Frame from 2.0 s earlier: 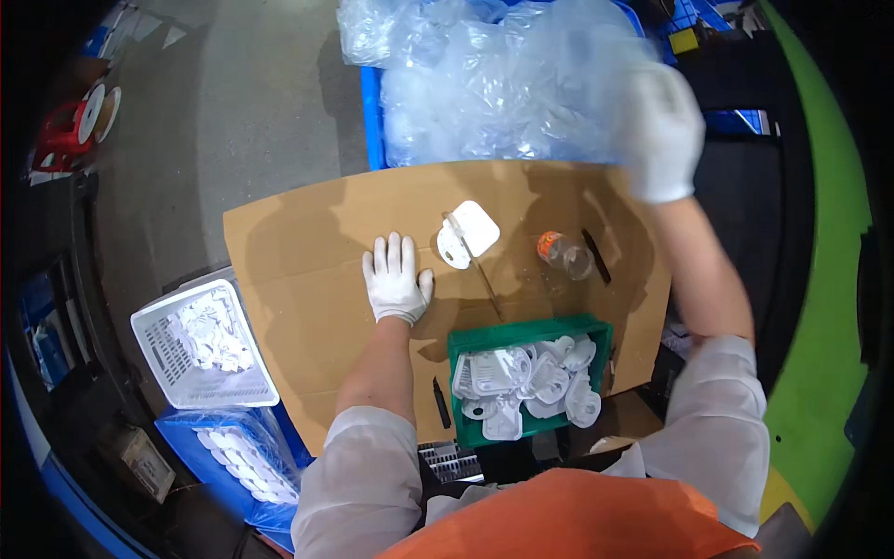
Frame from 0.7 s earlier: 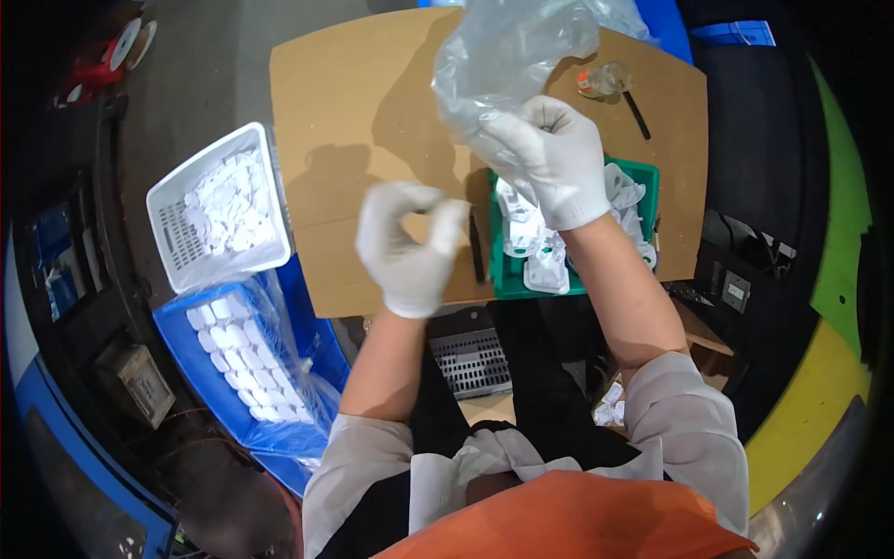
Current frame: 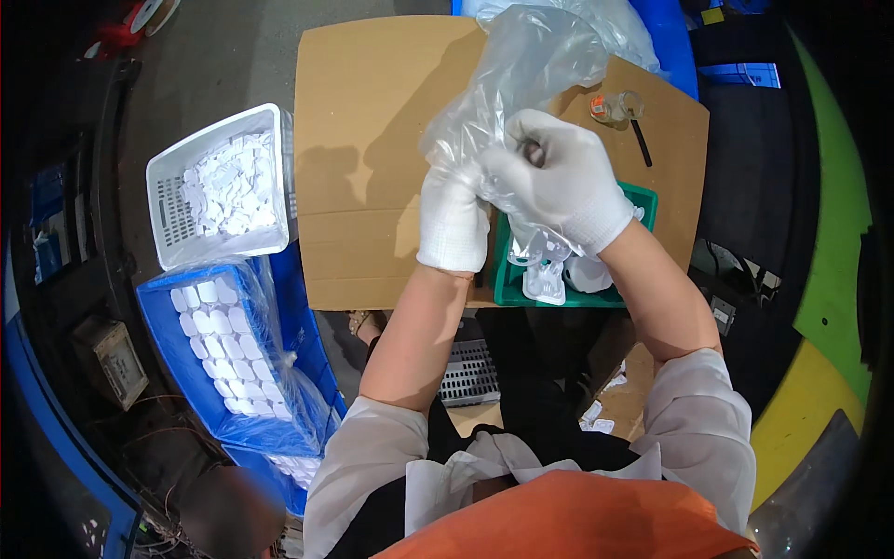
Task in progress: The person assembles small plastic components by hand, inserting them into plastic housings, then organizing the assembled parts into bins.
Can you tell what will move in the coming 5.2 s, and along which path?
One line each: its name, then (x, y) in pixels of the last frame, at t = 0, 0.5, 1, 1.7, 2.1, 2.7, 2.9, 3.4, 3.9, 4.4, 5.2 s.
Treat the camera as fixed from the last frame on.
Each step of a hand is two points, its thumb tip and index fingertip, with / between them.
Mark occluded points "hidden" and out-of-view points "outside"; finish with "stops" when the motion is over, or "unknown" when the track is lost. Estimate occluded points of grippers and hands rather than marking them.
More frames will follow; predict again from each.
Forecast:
large clear plastic sheet: (510, 91) (439, 160) (387, 158) (368, 91) (382, 86) (367, 91) (367, 91) (349, 177) (264, 329) (256, 366) (255, 379)
crumpled clear plastic sheet: hidden (541, 59) (521, 26) (501, 56) (548, 3) (531, 7) outside outside outside outside hidden
left hand: (486, 158)/(487, 136) (366, 244)/(374, 227) (350, 299)/(351, 283) (421, 138)/(412, 135) (434, 144)/(424, 139) (425, 146)/(418, 140) (422, 141)/(414, 133) (323, 295)/(298, 268) (246, 413)/(237, 403) (274, 458)/(281, 444) (263, 457)/(267, 451)
right hand: (499, 152)/(510, 145) (549, 35)/(546, 44) outside (469, 15)/(473, 9) outside outside (496, 76)/(487, 73) (412, 146)/(424, 152) (307, 241)/(315, 244) (264, 292)/(283, 262) (208, 284)/(215, 284)

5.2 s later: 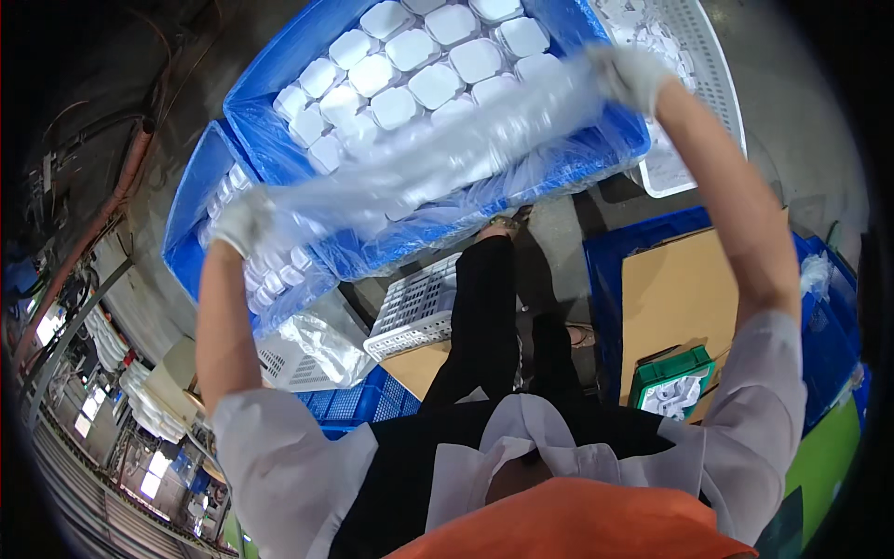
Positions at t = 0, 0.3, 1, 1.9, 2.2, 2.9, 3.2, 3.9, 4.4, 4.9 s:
large clear plastic sheet: (440, 147) (369, 29) (437, 91) (429, 106) (438, 116) (430, 134) (425, 120) (438, 120) (434, 115) (430, 105)
left hand: (260, 192)/(270, 190) (211, 127)/(212, 106) (350, 184)/(339, 167) (370, 183)/(336, 172) (391, 95)/(363, 69) (327, 76)/(291, 76) (411, 169)/(395, 134) (427, 212)/(425, 173) (423, 208)/(424, 172) (418, 251)/(411, 204)

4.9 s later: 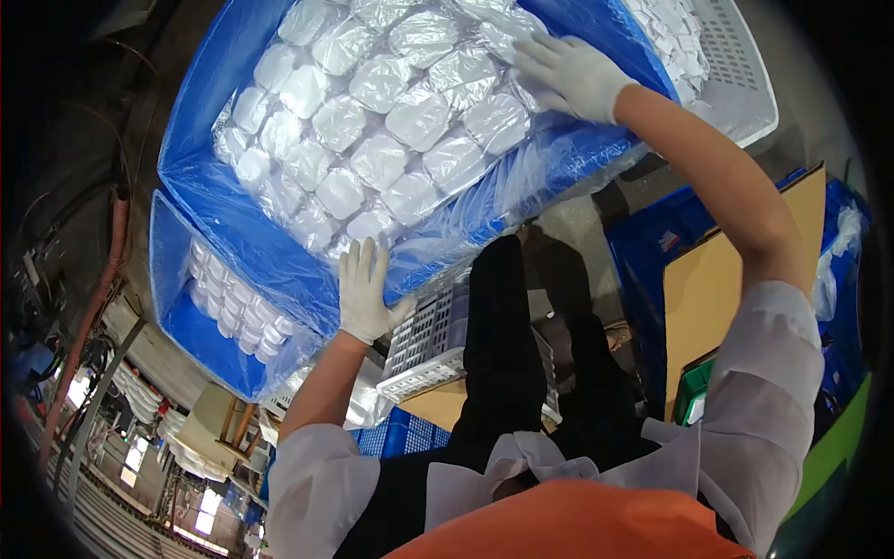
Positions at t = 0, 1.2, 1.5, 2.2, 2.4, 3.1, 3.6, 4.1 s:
large clear plastic sheet: (377, 119) (375, 134) (393, 135) stops
small white plastic piece: hidden hidden hidden hidden (556, 320) (556, 320) (556, 320) (564, 299)
left hand: (405, 294)/(383, 243) (412, 292)/(395, 253) (405, 286)/(391, 256) (379, 260)/(364, 243) (384, 246)/(373, 221) (383, 199)/(364, 175) (405, 225)/(363, 194) (545, 383)/(579, 361)
right hand: (545, 82)/(523, 49) (495, 20)/outside (489, 87)/(469, 46) (680, 367)/(696, 362) (599, 434)/(616, 436) (544, 451)/(555, 456) (554, 446)/(564, 450) (554, 307)/(556, 300)

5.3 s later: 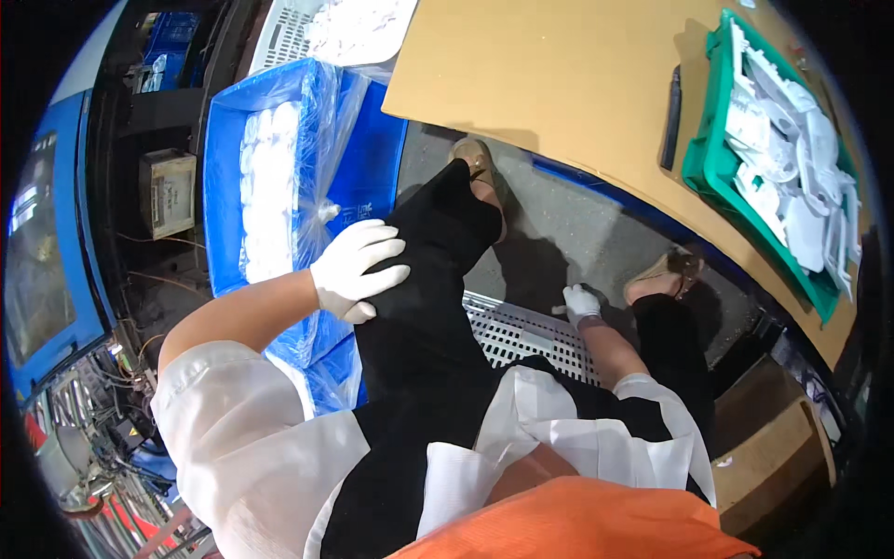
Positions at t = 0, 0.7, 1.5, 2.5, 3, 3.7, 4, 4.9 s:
white plastic housing: hidden hidden hidden hidden (757, 140) (691, 53) (589, 52) (633, 97)
left hand: (382, 309)/(402, 267) (428, 273)/(435, 246) (430, 220)/(440, 185) (477, 227)/(469, 186) (649, 251)/(611, 229) (660, 103)/(613, 33) (591, 62)/(598, 44) (613, 105)/(628, 83)
right hand: (572, 300)/(570, 295) (629, 284)/(628, 281) outside (726, 494)/(733, 488) (715, 201)/(717, 189) (687, 75)/(698, 67) (656, 109)/(673, 96) (669, 132)/(686, 103)

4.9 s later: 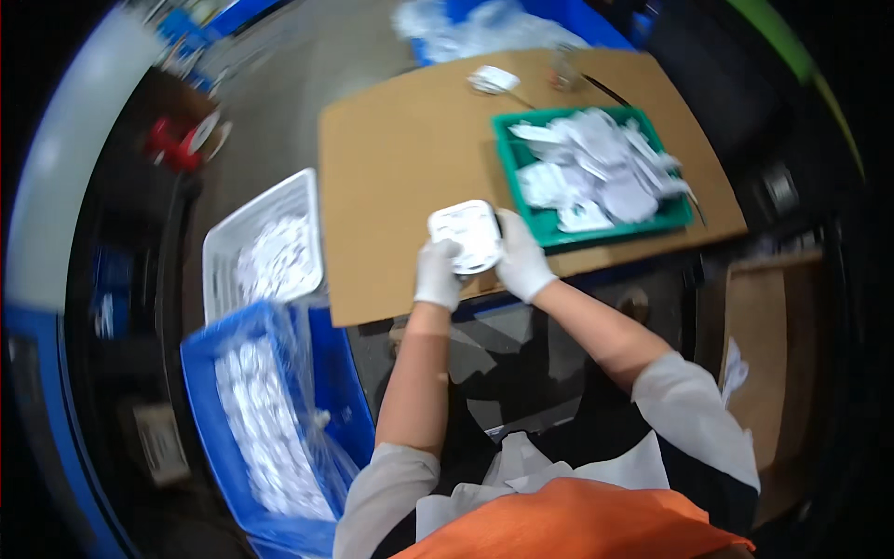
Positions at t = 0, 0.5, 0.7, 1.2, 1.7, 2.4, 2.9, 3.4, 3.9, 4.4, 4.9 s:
black trimming knife: (499, 228) (501, 216) (517, 210) (543, 225) (488, 252) (480, 261) (480, 258) (493, 241) (502, 253) (501, 260) (520, 251)
white plastic housing: (465, 236) (467, 236) (469, 239) (493, 243) (474, 237) (468, 237) (466, 233) (469, 233) (488, 238) (490, 248) (478, 246)
left hand: (457, 250)/(461, 227) (458, 251)/(464, 234) (460, 253)/(469, 232) (490, 261)/(463, 215) (486, 264)/(454, 238) (475, 265)/(449, 237) (477, 262)/(447, 239) (490, 264)/(447, 237) (504, 276)/(474, 243) (505, 287)/(474, 250) (499, 284)/(457, 243)
right hand: (497, 239)/(496, 212) (500, 236)/(515, 204) (517, 223)/(525, 200) (520, 227)/(516, 230) (507, 261)/(490, 238) (500, 268)/(486, 253) (499, 267)/(486, 251) (504, 253)/(493, 237) (487, 265)/(485, 249) (489, 271)/(493, 258) (499, 262)/(509, 255)

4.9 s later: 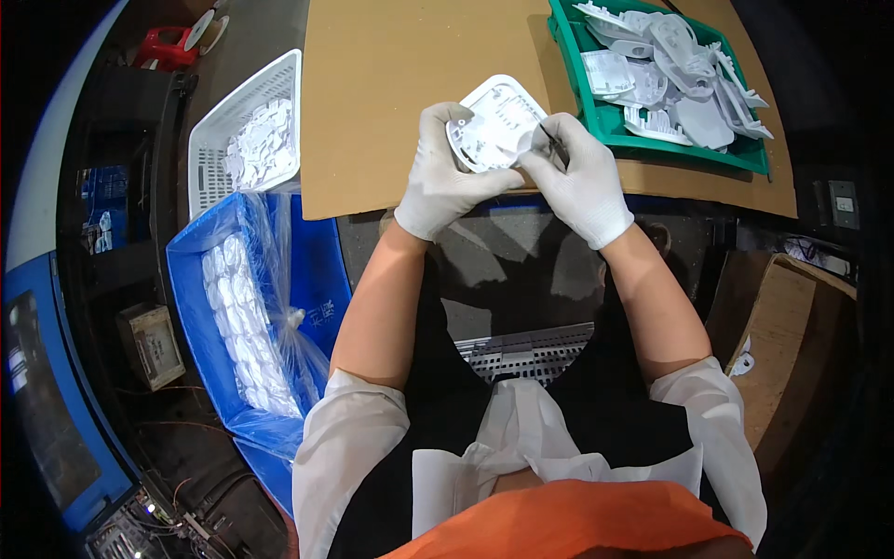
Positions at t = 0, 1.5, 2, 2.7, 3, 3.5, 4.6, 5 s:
black trimming knife: (553, 141) (583, 139) (526, 149) (474, 154) (473, 154) (473, 157) (546, 133) (575, 121)
white plastic housing: (494, 124) (425, 136) stops
white plastic housing: (608, 73) (531, 126) (479, 145) (464, 140) (463, 140) (462, 140) (463, 125) (504, 112)
left hand: (519, 179)/(467, 119) (535, 183)/(463, 92) (513, 186)/(466, 103) (487, 172)/(439, 96) (486, 169)/(441, 100) (483, 170)/(442, 103) (480, 149)/(434, 100) (432, 120)/(405, 112)
right hand: (522, 150)/(536, 145) (540, 128)/(555, 130) (512, 153)/(510, 132) (508, 172)/(487, 144) (503, 173)/(482, 149) (504, 173)/(481, 149) (507, 135)/(496, 124) (536, 115)/(537, 107)

